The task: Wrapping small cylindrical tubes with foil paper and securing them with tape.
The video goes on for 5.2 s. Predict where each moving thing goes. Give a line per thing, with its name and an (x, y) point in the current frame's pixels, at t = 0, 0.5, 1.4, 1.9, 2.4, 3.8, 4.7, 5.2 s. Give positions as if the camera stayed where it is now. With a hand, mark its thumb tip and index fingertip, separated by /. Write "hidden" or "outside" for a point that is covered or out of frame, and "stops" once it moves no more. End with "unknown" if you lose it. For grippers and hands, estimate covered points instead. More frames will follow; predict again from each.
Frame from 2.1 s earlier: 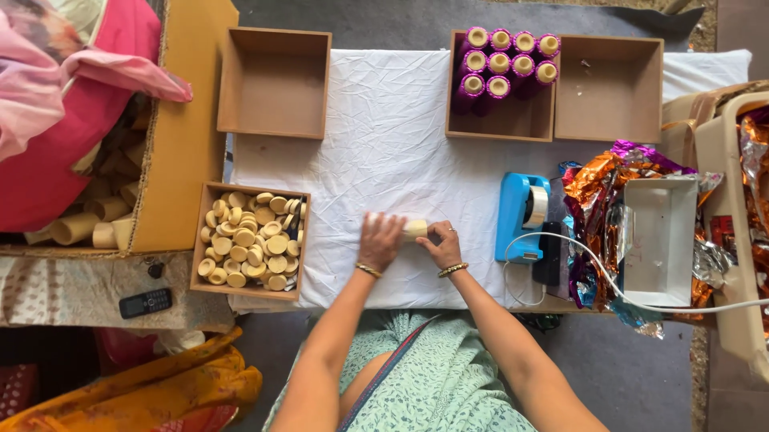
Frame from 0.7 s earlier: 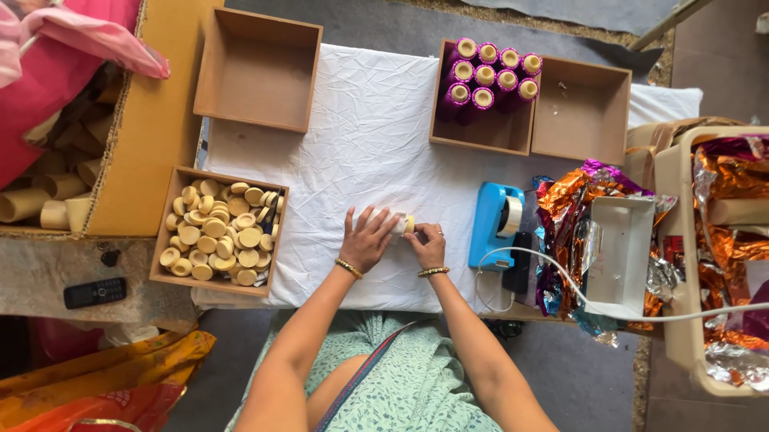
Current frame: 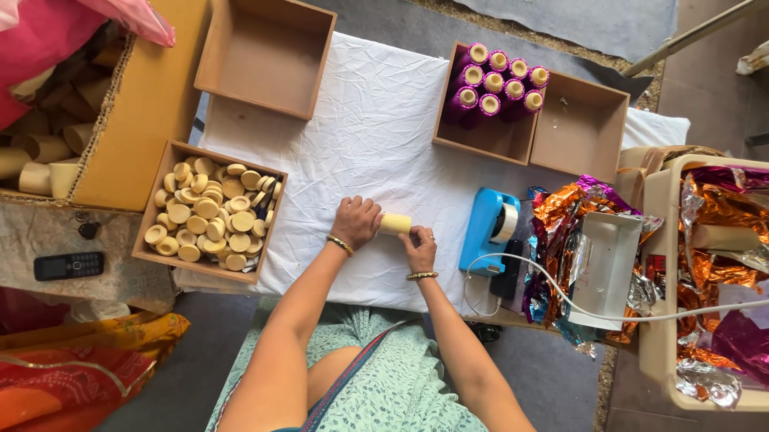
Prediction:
small white wiping sheet: (382, 215) (378, 211) (404, 214) (398, 219) hidden hidden hidden hidden
left hand: (386, 216)/(379, 214) (419, 219)/(427, 199) (419, 224)/(408, 199) (407, 236)/(415, 218) (403, 222)/(401, 209) (405, 217)/(403, 208) (405, 218)/(407, 207) (421, 226)/(426, 212)
right hand: (401, 233)/(408, 232) (414, 229)/(419, 226) (413, 233)/(419, 232) (414, 235)/(416, 232) (404, 236)/(412, 236) (401, 229)/(405, 228) (407, 232)/(411, 229) (419, 227)/(421, 226)

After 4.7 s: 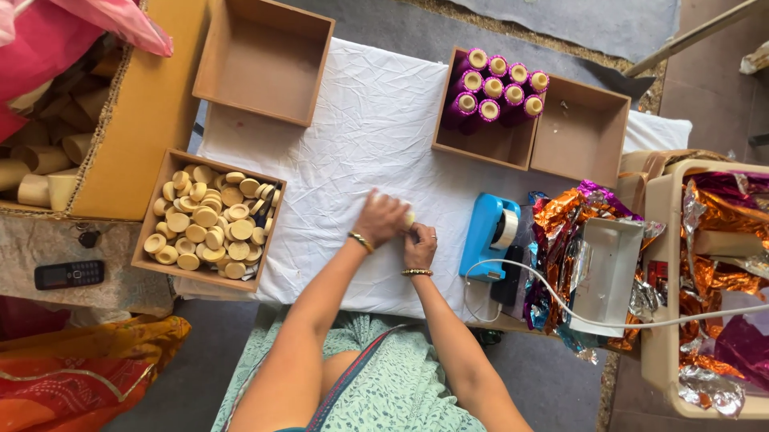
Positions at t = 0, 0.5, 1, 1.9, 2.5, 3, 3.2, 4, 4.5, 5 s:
cream cardboard tube: (402, 216) (391, 209) (407, 219) hidden hidden (384, 211) (399, 219) (396, 222) (402, 219) (384, 215)
left hand: (405, 217)/(406, 207) (421, 226)/(425, 211) (414, 216)/(411, 208) (414, 222)/(412, 210) (418, 219)/(419, 208) (415, 226)/(416, 214) (401, 215)/(399, 205) (397, 220)/(398, 207) (402, 211)/(399, 206) (427, 220)/(420, 219)

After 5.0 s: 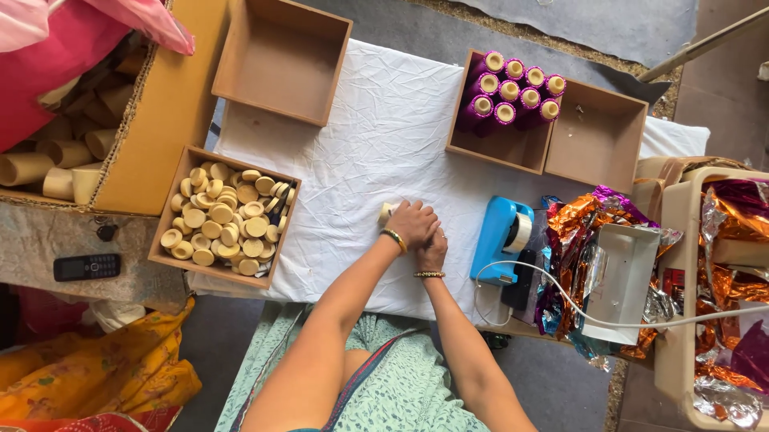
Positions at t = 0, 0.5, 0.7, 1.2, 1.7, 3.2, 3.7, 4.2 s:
cream cardboard tube: (392, 215) (411, 217) (426, 217) (423, 221) (424, 222) (419, 229) stops
small white wiping sheet: hidden hidden hidden (394, 204) (412, 214) (402, 234) (409, 238) (410, 239)
left hand: (435, 222)/(427, 221) (398, 203)/(400, 204) (403, 216)/(409, 218) (398, 199)/(386, 188) (417, 220)/(414, 216) (393, 237)/(403, 228) (415, 240)/(409, 231) (415, 247)/(413, 231)
right hand: (419, 232)/(424, 230) (411, 227)/(423, 223) (411, 222)/(444, 201) (419, 227)/(428, 209) (416, 222)/(424, 211) (419, 227)/(418, 219) stops

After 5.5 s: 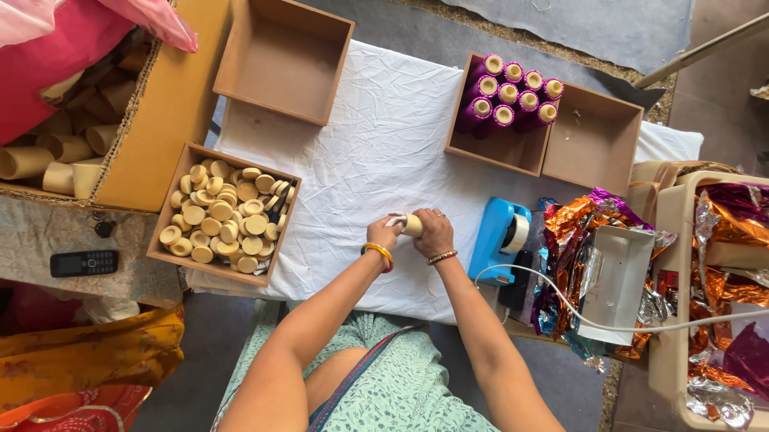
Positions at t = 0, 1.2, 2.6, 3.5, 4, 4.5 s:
left hand: (401, 224)/(402, 219) (393, 225)/(387, 226) (398, 224)/(398, 226) (406, 233)/(406, 228) (396, 234)/(403, 228) (399, 228)/(395, 226)

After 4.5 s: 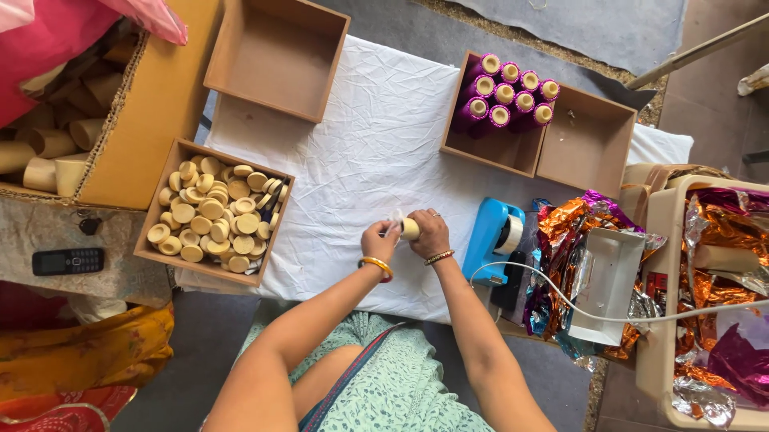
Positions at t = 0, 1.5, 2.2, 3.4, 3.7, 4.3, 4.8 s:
cream cardboard tube: (412, 228) (409, 226) (408, 228) (404, 226) (404, 231) (404, 228) (397, 232)
small white wiping sheet: (394, 224) (392, 225) (391, 225) (389, 229) (380, 236) (389, 230) (383, 238)
left hand: (394, 225)/(390, 223) (396, 222)/(394, 222) (388, 234)/(395, 230) (386, 234)/(392, 229) (383, 230)/(382, 229) (389, 231)/(390, 226) (380, 238)/(383, 235)

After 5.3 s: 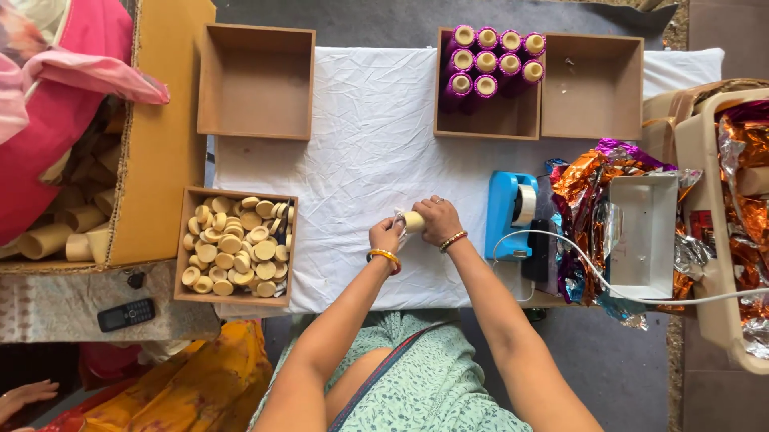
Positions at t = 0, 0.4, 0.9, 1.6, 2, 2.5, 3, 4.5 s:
cream cardboard tube: (415, 221) (417, 225) (422, 205) (416, 208) (423, 210) (426, 204) (427, 209) (427, 212)
small white wiping sheet: (400, 227) (402, 225) (385, 219) (384, 195) (426, 201) (426, 199) (431, 205) (425, 203)
left hand: (403, 221)/(405, 220) (392, 233)/(399, 227) (382, 219)/(385, 223) (376, 199)/(384, 187) (419, 211)/(426, 190) (427, 212)/(437, 191) (430, 206)/(437, 191) (426, 217)/(440, 200)
right hand: (424, 225)/(417, 216) (426, 228)/(417, 219) (424, 220)/(422, 202) (433, 211)/(437, 210) (431, 216)/(434, 211) (430, 214)/(434, 212) (431, 218)/(436, 214) (427, 226)/(431, 222)

